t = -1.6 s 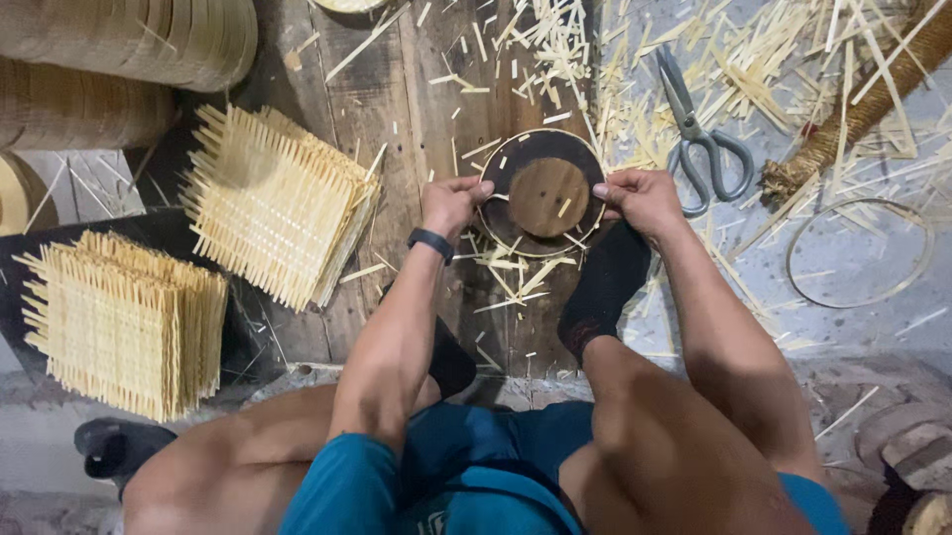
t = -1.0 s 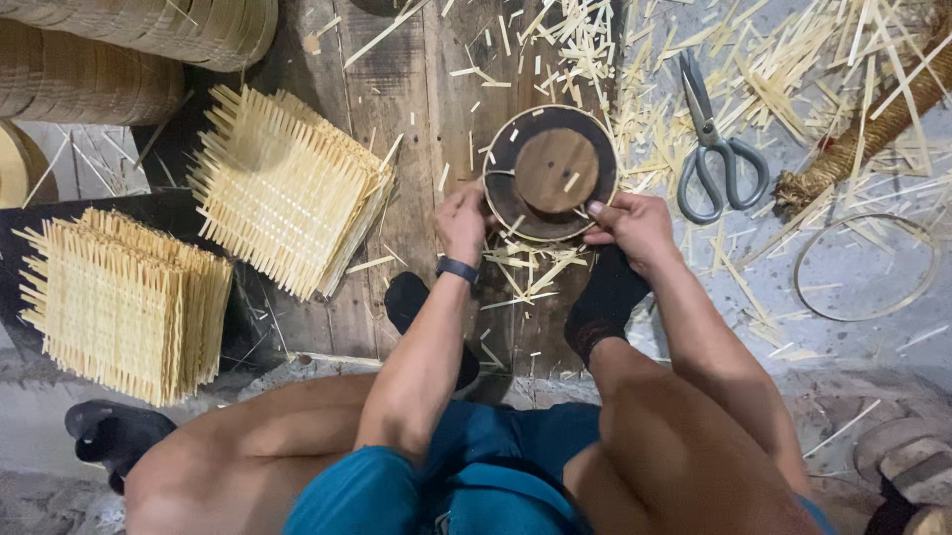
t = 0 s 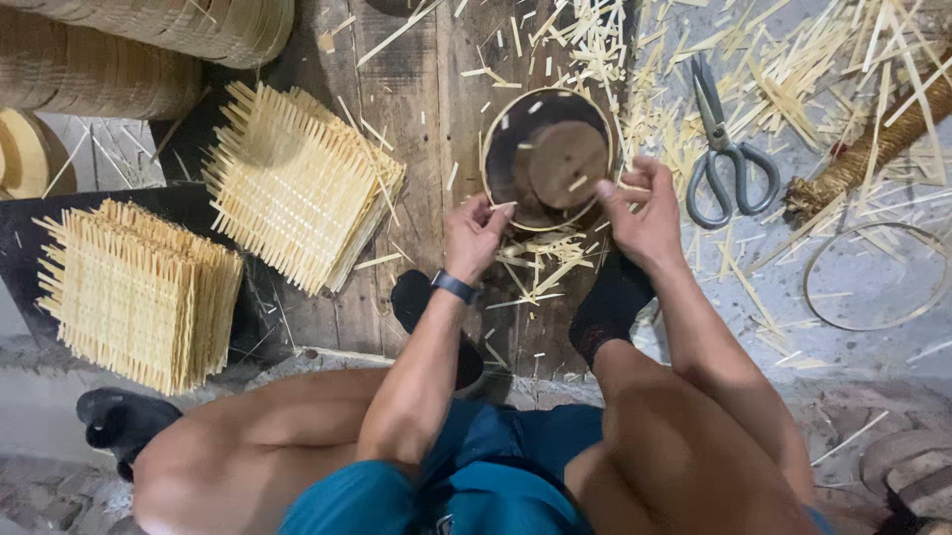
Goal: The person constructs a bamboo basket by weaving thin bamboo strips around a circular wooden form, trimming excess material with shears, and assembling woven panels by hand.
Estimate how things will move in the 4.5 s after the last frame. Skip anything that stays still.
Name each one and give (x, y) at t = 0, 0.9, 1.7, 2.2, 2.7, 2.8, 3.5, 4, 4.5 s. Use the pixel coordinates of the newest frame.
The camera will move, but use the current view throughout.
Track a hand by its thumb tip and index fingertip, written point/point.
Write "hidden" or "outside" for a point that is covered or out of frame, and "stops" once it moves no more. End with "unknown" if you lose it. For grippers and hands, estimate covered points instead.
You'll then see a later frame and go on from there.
round woven bamboo tray: (549, 160) (479, 175) (560, 275) (547, 224) (562, 167) (563, 172) (521, 28) outside outside
dark round wooden form: (556, 160) (600, 177) (541, 156) stops
left hand: (510, 208)/(508, 203) (389, 90)/(439, 109) (552, 201)/(570, 195) (537, 167)/(546, 167) (579, 239)/(575, 178) (575, 259)/(584, 218) (470, 121)/(483, 112) (397, 5)/outside (391, 14)/outside
right hand: (610, 185)/(642, 172) (607, 208)/(603, 188) (575, 191)/(586, 188) (743, 135)/(752, 132) (615, 240)/(622, 231) (615, 242)/(620, 234) (612, 241)/(614, 239) (606, 239)/(609, 234) (608, 236)/(608, 233)

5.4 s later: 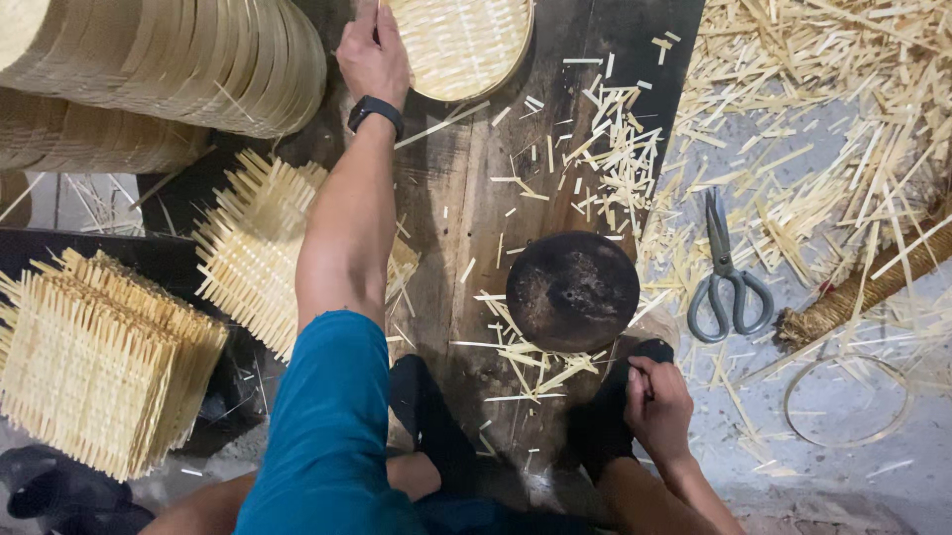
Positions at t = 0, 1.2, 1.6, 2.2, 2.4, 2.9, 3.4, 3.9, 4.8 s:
round woven bamboo tray: (458, 33) (475, 94) stops
square woven bamboo panel: (271, 250) (309, 220) (301, 234) (581, 259) (577, 255) (578, 257) (553, 256) (583, 291) (589, 308)
thin bamboo hoop: (846, 401) (846, 401) (846, 401) (846, 401) (846, 401) (846, 401) (840, 440) (831, 494) (670, 494)
left hand: (386, 11)/outside (354, 313)/(318, 269) (329, 323)/(310, 291) (551, 366)/(565, 355) (508, 282)/(488, 260) (537, 289)/(572, 265) (536, 347)/(581, 298) (670, 339)/(651, 286) (608, 329)/(593, 393)
right hand: (633, 371)/(632, 362) (617, 307)/(608, 319) (631, 323)/(621, 314) (630, 307)/(633, 294) (627, 316)/(644, 303) (626, 308)/(641, 293) (791, 366)/(831, 378) (775, 452)/(774, 449) (628, 414)/(626, 415)

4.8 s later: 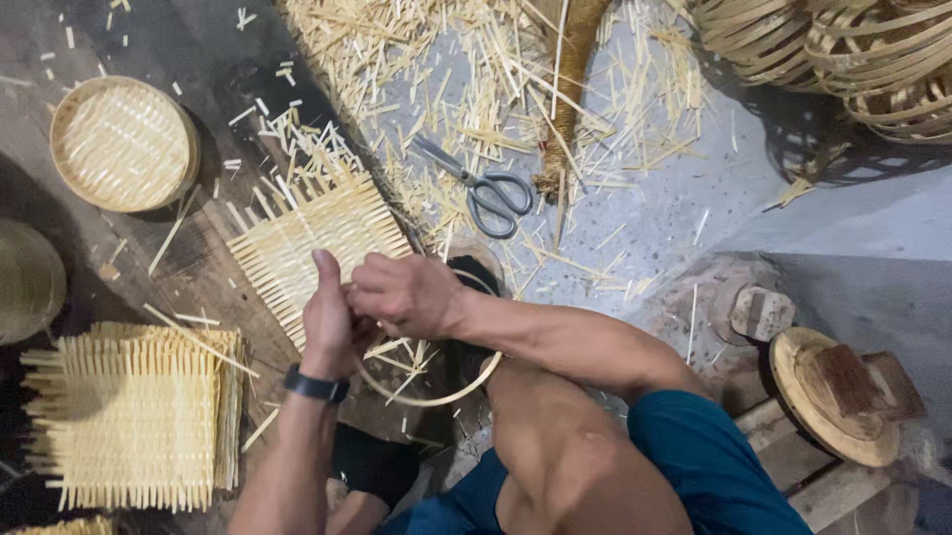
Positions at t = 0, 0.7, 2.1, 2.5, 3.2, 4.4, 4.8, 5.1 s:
square woven bamboo panel: (315, 250) (315, 250) (315, 250) (315, 250) (315, 250) (315, 242) (316, 238) (309, 230)
thin bamboo hoop: (427, 334) (363, 278) (351, 251) (348, 253) (357, 253) (343, 250) stops
left hand: (311, 253)/(346, 309) (252, 251)/(280, 270) (302, 271)/(295, 266) (300, 276)/(291, 279) (308, 272)/(301, 271) (315, 209)/(311, 201) stops
right hand: (372, 303)/(365, 303) (383, 195)/(387, 221) (394, 221)/(397, 211) (399, 221)/(403, 211) (404, 222)/(408, 217) (350, 323)/(326, 272) (356, 320)/(325, 272) (351, 293)/(329, 252)

